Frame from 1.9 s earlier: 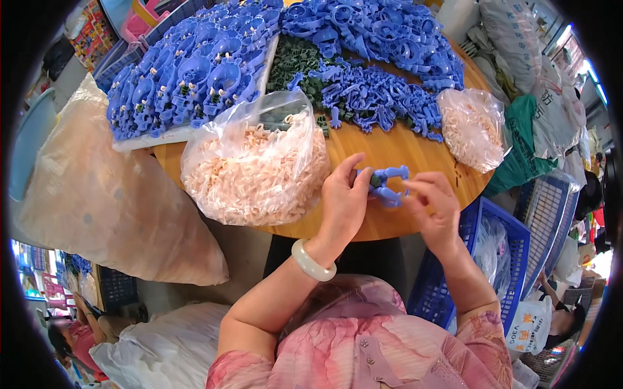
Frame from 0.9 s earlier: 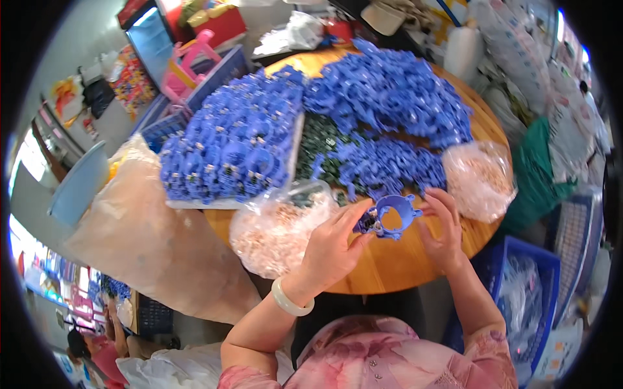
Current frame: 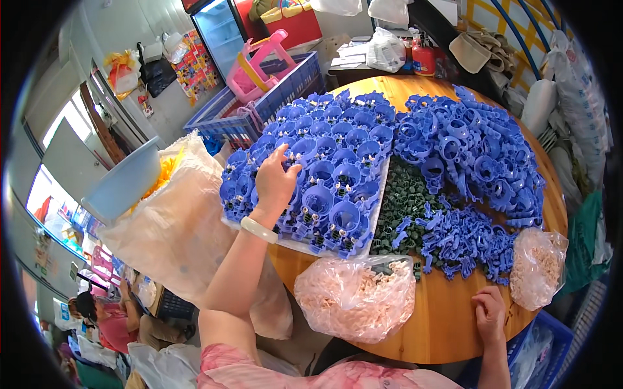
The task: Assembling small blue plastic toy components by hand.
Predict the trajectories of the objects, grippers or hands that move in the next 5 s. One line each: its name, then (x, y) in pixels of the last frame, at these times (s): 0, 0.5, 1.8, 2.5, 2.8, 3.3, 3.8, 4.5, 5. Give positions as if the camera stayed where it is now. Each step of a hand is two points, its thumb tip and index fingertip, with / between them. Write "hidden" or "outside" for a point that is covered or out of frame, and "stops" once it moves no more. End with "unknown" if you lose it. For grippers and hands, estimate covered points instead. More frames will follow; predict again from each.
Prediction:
blue ring-shaped toy shell: hidden hidden (468, 184) (471, 298) (458, 296) (448, 303) stops
small dark green plastic piece: hidden hidden hidden hidden hidden hidden (472, 293) (467, 308) (467, 304)
left hand: (298, 168)/(285, 147) (301, 174)/(287, 156) (457, 180)/(459, 179) (457, 282)/(463, 282) (450, 302)/(455, 285) (434, 298)/(448, 291) (428, 293)/(444, 287) stops
right hand: (480, 305)/(478, 301) (479, 304)/(478, 301) (475, 304)/(474, 300) (476, 315)/(479, 299) (464, 322)/(470, 307) (485, 277)/(487, 270) (472, 301)/(476, 295) (466, 316)/(472, 307) (468, 310)/(472, 306)

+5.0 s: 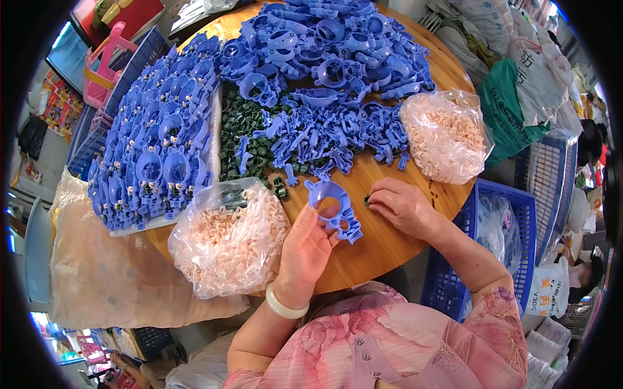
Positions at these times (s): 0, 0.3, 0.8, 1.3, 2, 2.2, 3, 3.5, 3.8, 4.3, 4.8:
blue ring-shaped toy shell: (333, 207) (334, 207) (337, 208) (339, 212) (363, 241) (362, 243) (352, 241) (340, 228) (337, 228) (337, 234) (337, 237)
small dark green plastic piece: (368, 201) (370, 205) (352, 226) (350, 234) (369, 259) (368, 261) (359, 261) (355, 245) (354, 244) (356, 238) (356, 237)
small pale pink plastic piece: hidden hidden hidden hidden hidden hidden (300, 189) (359, 202) (357, 239) (353, 248) (352, 250)
left hand: (306, 208)/(326, 194) (304, 208)/(327, 190) (316, 218)/(330, 191) (312, 214)/(334, 195) (336, 238)/(360, 221) (342, 238)/(360, 222) (326, 241)/(354, 221) (321, 237)/(338, 209) (319, 245)/(329, 206) (334, 266)/(316, 203) (338, 271)/(317, 205)
right hand: (374, 208)/(376, 201) (376, 214)/(377, 207) (361, 239)/(360, 228) (366, 214)/(363, 208) (261, 197)/(256, 196) (249, 216)/(244, 209) (292, 174)/(290, 187) (376, 207)/(362, 206) (370, 244)/(365, 235) (366, 251)/(365, 243) (366, 250)/(364, 245)

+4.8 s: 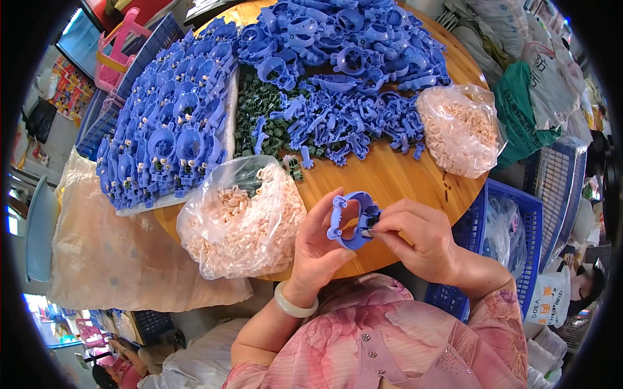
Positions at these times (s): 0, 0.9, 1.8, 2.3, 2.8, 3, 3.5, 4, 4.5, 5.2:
blue ring-shaped toy shell: (352, 220) (348, 215) (349, 204) (361, 197) (361, 196) (361, 194) (356, 194) (354, 193) (352, 192) (367, 197)
small dark green plastic piece: (372, 221) (369, 219) (360, 226) (371, 219) (369, 217) (370, 217) (364, 216) (363, 214) (362, 212) (375, 220)
small pale pink plastic piece: (367, 233) (363, 229) (349, 225) (359, 216) (358, 213) (359, 213) (354, 212) (353, 211) (352, 210) (365, 216)
small pale pink plastic piece: hidden hidden hidden hidden hidden (452, 118) (420, 163) (391, 191) (391, 189) (374, 178)
left hand: (352, 254)/(333, 187) (347, 250)/(325, 185) (321, 213)/(344, 185) (336, 202)/(358, 181) (335, 199)/(357, 180) (335, 198)/(358, 180) (330, 196)/(354, 179) unknown
right hand: (381, 235)/(380, 229) (373, 234)/(374, 223) (453, 132)/(449, 131) (460, 125)/(452, 114) (454, 127)/(451, 123) (457, 122)/(454, 122) (433, 170)/(434, 166) (401, 202)/(399, 188) (397, 197)/(401, 193) (380, 190)/(385, 186)

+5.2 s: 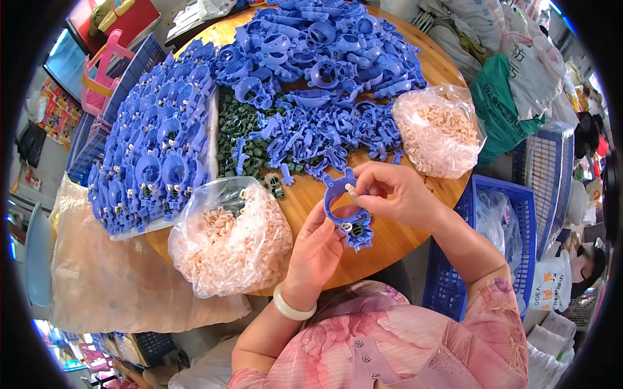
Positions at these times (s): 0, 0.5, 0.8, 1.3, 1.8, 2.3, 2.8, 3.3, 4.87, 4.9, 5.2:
small dark green plastic piece: (356, 230) (363, 234) (352, 232) (351, 228) (347, 225) (352, 219) stops
small pale pink plastic piece: (351, 190) (349, 197) (374, 186) (367, 210) (365, 209) (363, 209) (355, 207) (356, 210) stops
left hand: (329, 217)/(343, 190) (327, 213)/(347, 192) (316, 214)/(336, 189) (315, 212)/(331, 187) (308, 209)/(328, 184) (319, 221)/(321, 181) (333, 238)/(318, 180) (338, 242)/(316, 181) (331, 231)/(323, 182) stops
right hand: (358, 201)/(363, 197) (361, 202)/(365, 197) (382, 196)/(387, 195) (377, 215)/(381, 209) (374, 217)/(373, 211) (373, 214)/(375, 207) (362, 214)/(368, 211) (364, 219)/(369, 212) (365, 222)/(363, 215) stops

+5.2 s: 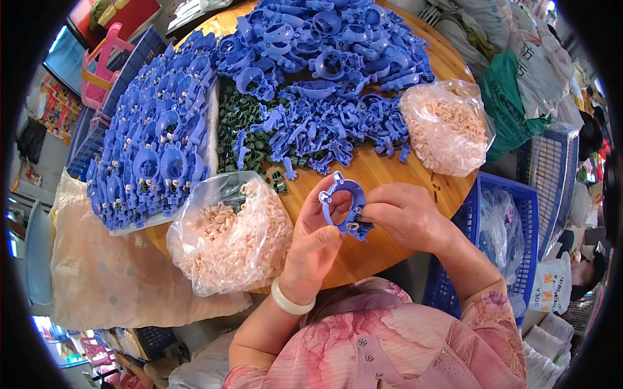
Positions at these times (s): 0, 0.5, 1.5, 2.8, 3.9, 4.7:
blue ring-shaped toy shell: (345, 205) (348, 206) (368, 202) (366, 204) (361, 203) (359, 205)
small dark green plastic piece: (359, 220) (361, 225) hidden (351, 210) (342, 207) (341, 207)
left hand: (334, 229)/(331, 178) (332, 222)/(335, 180) (368, 260)/(376, 232) (340, 207)/(342, 189) (329, 201)/(332, 188) (327, 202)/(330, 189)
right hand: (375, 223)/(370, 216) (373, 222)/(371, 214) (372, 185)/(374, 181) (377, 200)/(377, 195) (396, 182)/(397, 174) (396, 179)/(391, 167)

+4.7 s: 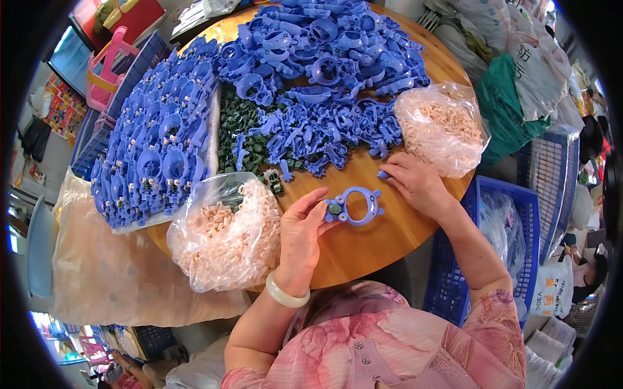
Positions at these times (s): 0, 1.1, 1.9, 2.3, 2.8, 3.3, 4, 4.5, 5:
small blue plastic toy limb: (384, 175) (350, 202) (350, 205) (349, 205) (349, 205) (355, 194) stops
small blue plastic toy limb: hidden hidden hidden hidden hidden (379, 147) (361, 215) (352, 214) (349, 215)
left hand: (321, 203)/(325, 190) (332, 203)/(333, 190) (334, 204)/(335, 190) (333, 204)/(335, 190) (334, 205)/(334, 188) (329, 202)/(329, 188) stops
right hand: (390, 181)/(385, 169) (365, 208)/(353, 193) (363, 211)/(353, 197) (361, 209)/(352, 196) (360, 208)/(354, 197) (385, 155)/(385, 145) (375, 220)/(361, 205) (364, 224)/(355, 209) (364, 223)/(353, 209)

